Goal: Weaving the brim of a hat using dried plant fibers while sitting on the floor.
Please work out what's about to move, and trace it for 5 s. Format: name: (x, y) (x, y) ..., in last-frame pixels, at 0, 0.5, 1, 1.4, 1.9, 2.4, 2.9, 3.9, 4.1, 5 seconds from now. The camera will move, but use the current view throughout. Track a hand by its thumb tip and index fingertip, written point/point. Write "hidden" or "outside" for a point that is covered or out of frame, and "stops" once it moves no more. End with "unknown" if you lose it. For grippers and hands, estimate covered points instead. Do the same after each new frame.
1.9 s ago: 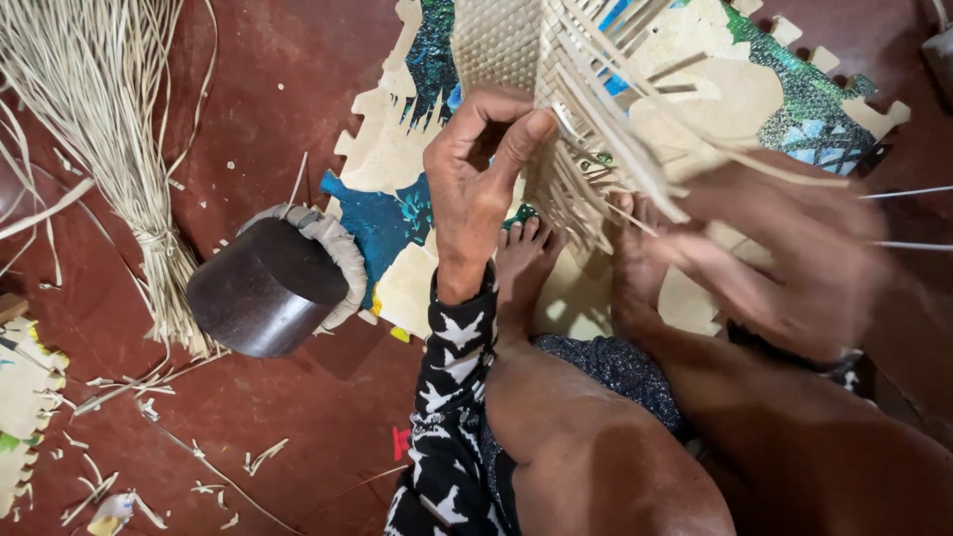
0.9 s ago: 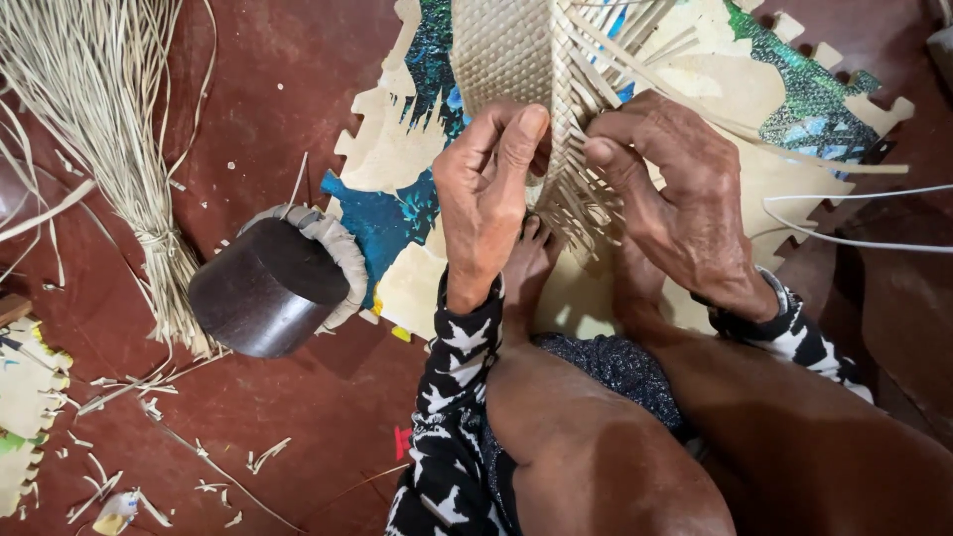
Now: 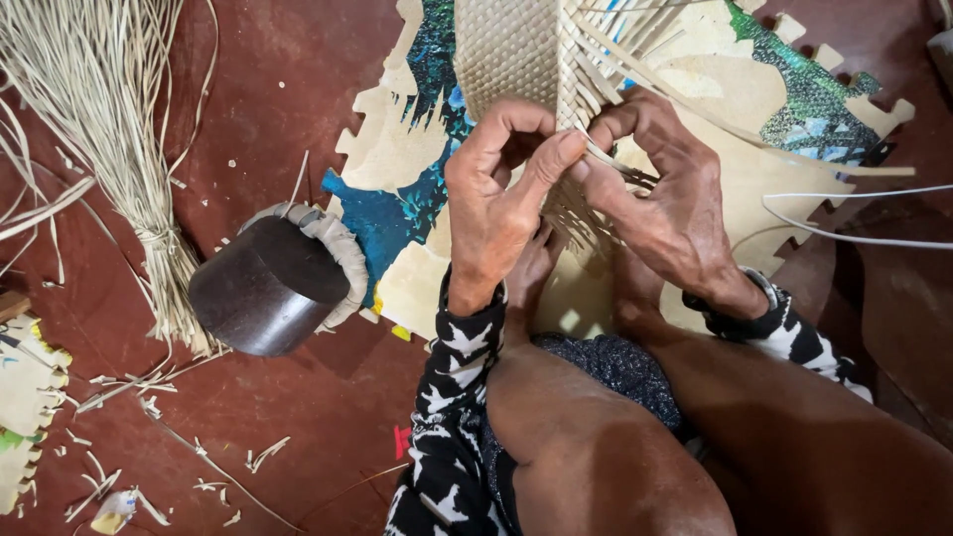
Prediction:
partly woven straw hat: (554, 74) (548, 76) (550, 73) (547, 75) (531, 79) (533, 80) (541, 75) (539, 82) (535, 82) (543, 82)
left hand: (578, 140)/(560, 147) (541, 128)/(548, 139) (575, 139)/(555, 150) (564, 142)/(545, 152) (534, 127)/(526, 140) (545, 130)/(531, 144) (560, 137)/(541, 142) (533, 128)/(531, 146) (522, 127)/(526, 154) (557, 146)/(540, 154)
right hand: (580, 159)/(593, 148) (591, 145)/(587, 137) (581, 162)/(591, 153) (574, 170)/(586, 167) (575, 160)/(570, 149) (583, 160)/(585, 138) (570, 164)/(584, 150) (571, 191)/(574, 181) (602, 209)/(573, 169) (568, 192)/(581, 194)

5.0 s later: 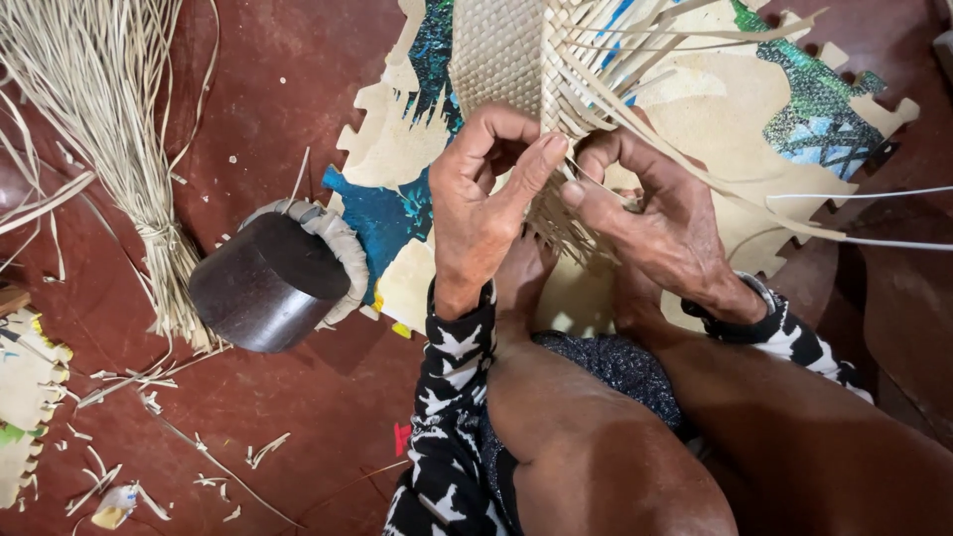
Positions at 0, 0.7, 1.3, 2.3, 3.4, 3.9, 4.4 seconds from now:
partly woven straw hat: (545, 80) (544, 80) (555, 83) (354, 76) (425, 36) (357, 85) (378, 92)
left hand: (559, 144)/(542, 153) (547, 141)/(538, 148) (559, 155)/(546, 161) (414, 209)/(425, 197) (469, 134)/(489, 123) (412, 178)/(428, 169) (436, 173)/(455, 172)
right hand: (570, 191)/(583, 193) (579, 201)/(574, 194) (613, 161)/(590, 159) (476, 187)/(489, 188) (505, 147)/(540, 181) (478, 186)/(527, 218) unknown

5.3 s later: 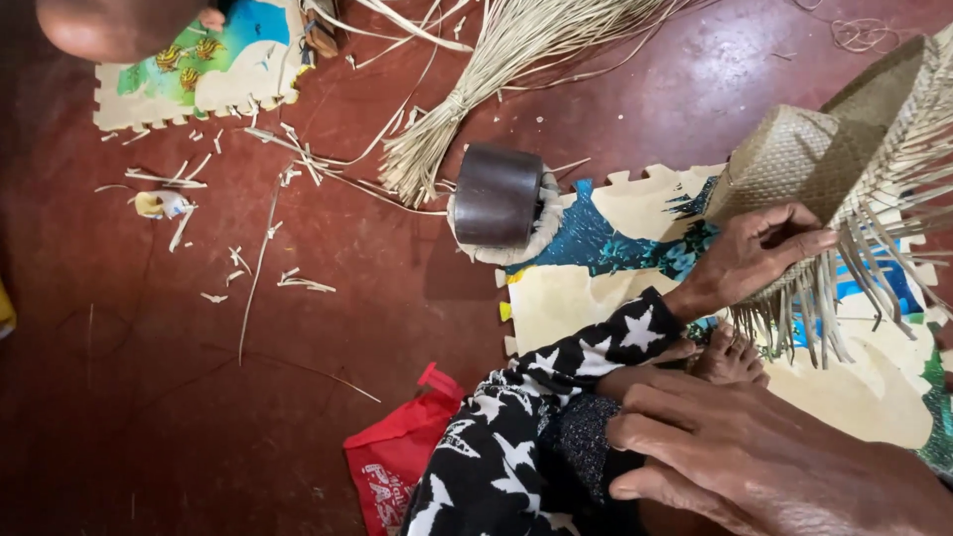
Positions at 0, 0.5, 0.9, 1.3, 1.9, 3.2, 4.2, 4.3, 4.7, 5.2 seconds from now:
partly woven straw hat: (834, 171) (830, 180) (825, 180) (819, 179) (816, 178) (885, 186) (910, 200) (908, 200) (892, 204) (883, 203)
left hand: (830, 241)/(828, 247) (831, 249)/(834, 253) (836, 251)/(834, 256) (830, 250)/(828, 259) (825, 246)/(823, 258) (836, 237)/(824, 241) (863, 238)/(851, 248) (869, 240)/(855, 248) (868, 256)/(856, 251) (866, 254)/(846, 253)
right hand: (615, 485)/(612, 456) (627, 491)/(613, 452) (631, 493)/(619, 452) (631, 488)/(612, 450) (637, 482)/(619, 452) (887, 270)/(886, 246) (885, 273)/(891, 269) (886, 274)/(884, 271) (878, 272)/(880, 274) (854, 269)/(869, 289)

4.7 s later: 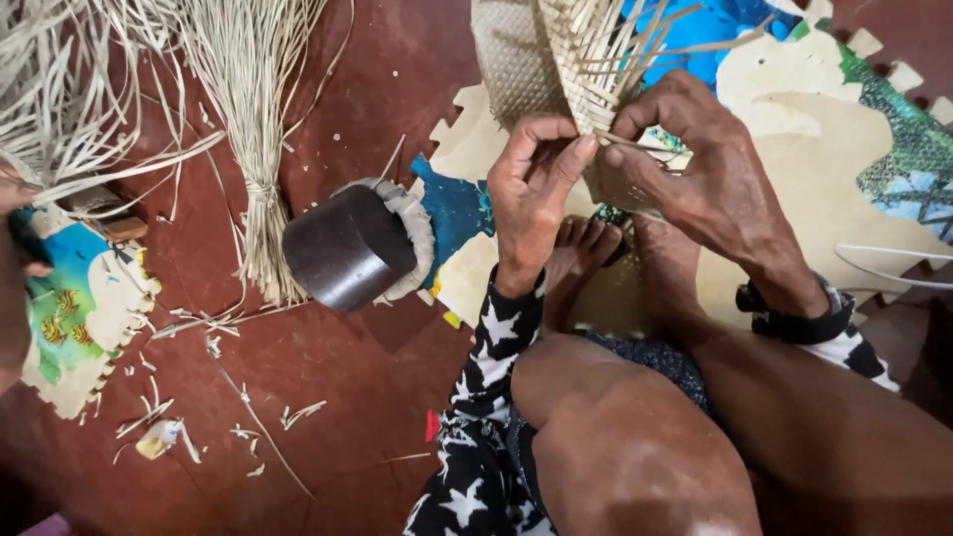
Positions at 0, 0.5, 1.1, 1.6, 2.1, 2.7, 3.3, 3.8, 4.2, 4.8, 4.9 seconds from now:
partly woven straw hat: (566, 71) (558, 76) (554, 82) (566, 86) (565, 86) (566, 89) (551, 91) (561, 99) stops
left hand: (587, 144)/(581, 139) (583, 144)/(573, 151) (577, 143)/(571, 137) (558, 134)/(568, 153) (561, 134)/(574, 146) (571, 141)/(568, 141) (551, 140)/(552, 141) (561, 144)/(565, 150) (566, 149)/(574, 152) (568, 153)/(571, 140) (567, 152)/(571, 142)
right hand: (609, 153)/(618, 146) (594, 159)/(618, 171) (596, 167)/(632, 184) (591, 174)/(617, 193) (587, 173)/(616, 189) (594, 172)/(615, 185) (578, 188)/(602, 178) (588, 165)/(601, 162) stops

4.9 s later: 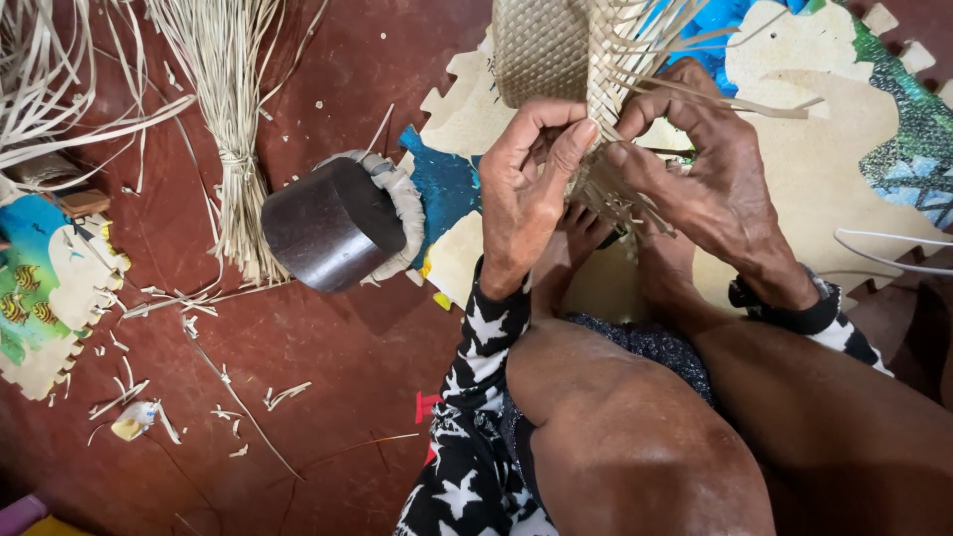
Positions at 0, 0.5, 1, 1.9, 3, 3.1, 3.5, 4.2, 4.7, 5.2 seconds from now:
partly woven straw hat: (585, 71) (582, 72) (575, 66) (557, 64) (569, 65) (570, 65) (570, 64) (570, 64) outside outside
left hand: (587, 129)/(590, 118) (581, 131)/(583, 115) (594, 134)/(583, 124) (569, 131)/(562, 123) (559, 125)/(569, 136) (564, 125)/(572, 134) (565, 125)/(574, 129) (585, 137)/(577, 133) (618, 57)/(609, 70) outside
right hand: (615, 145)/(624, 143) (635, 124)/(630, 125) (595, 150)/(618, 143) (581, 173)/(615, 194) (595, 160)/(608, 152) (596, 158)/(609, 155) (596, 151)/(610, 142) (598, 146)/(617, 156) (645, 99)/(658, 67) outside

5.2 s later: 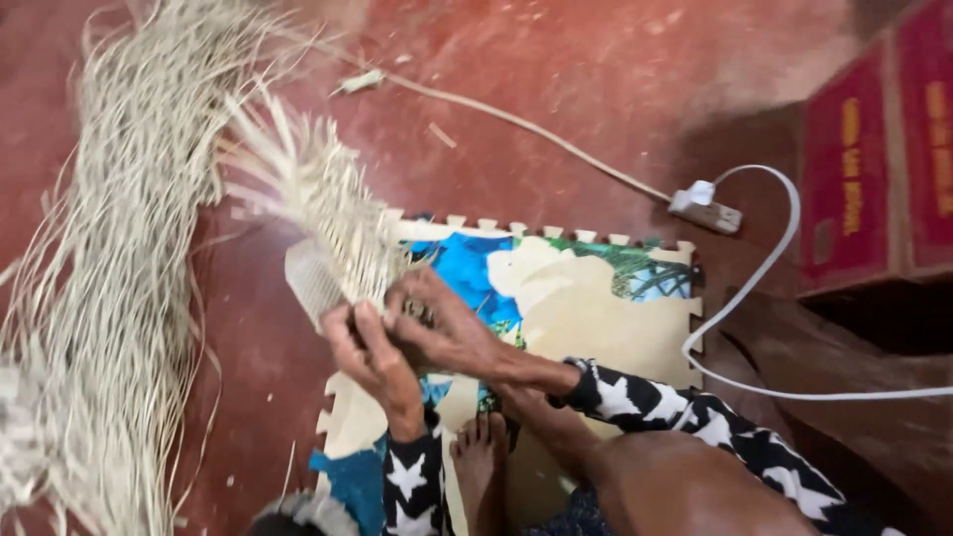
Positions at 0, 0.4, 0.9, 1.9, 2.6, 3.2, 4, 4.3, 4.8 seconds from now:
partly woven straw hat: (335, 238) (339, 245) (341, 247) (323, 321) (333, 328) (335, 328) (332, 333) (321, 337) (324, 340)
left hand: (357, 302)/(368, 309) (365, 317)/(375, 327) (369, 323)/(370, 326) (337, 346)/(345, 346) (294, 369)/(350, 340) (333, 351)/(356, 340) (349, 350)/(351, 347) (327, 357)/(344, 355) (337, 358)/(349, 362)
right hand: (387, 324)/(387, 313) (390, 331)/(399, 335) (393, 335)/(394, 327) (368, 360)/(391, 367) (361, 357)/(373, 344) (369, 353)/(380, 346) (361, 368)/(374, 361) (355, 384)/(375, 373) (361, 370)/(379, 366)

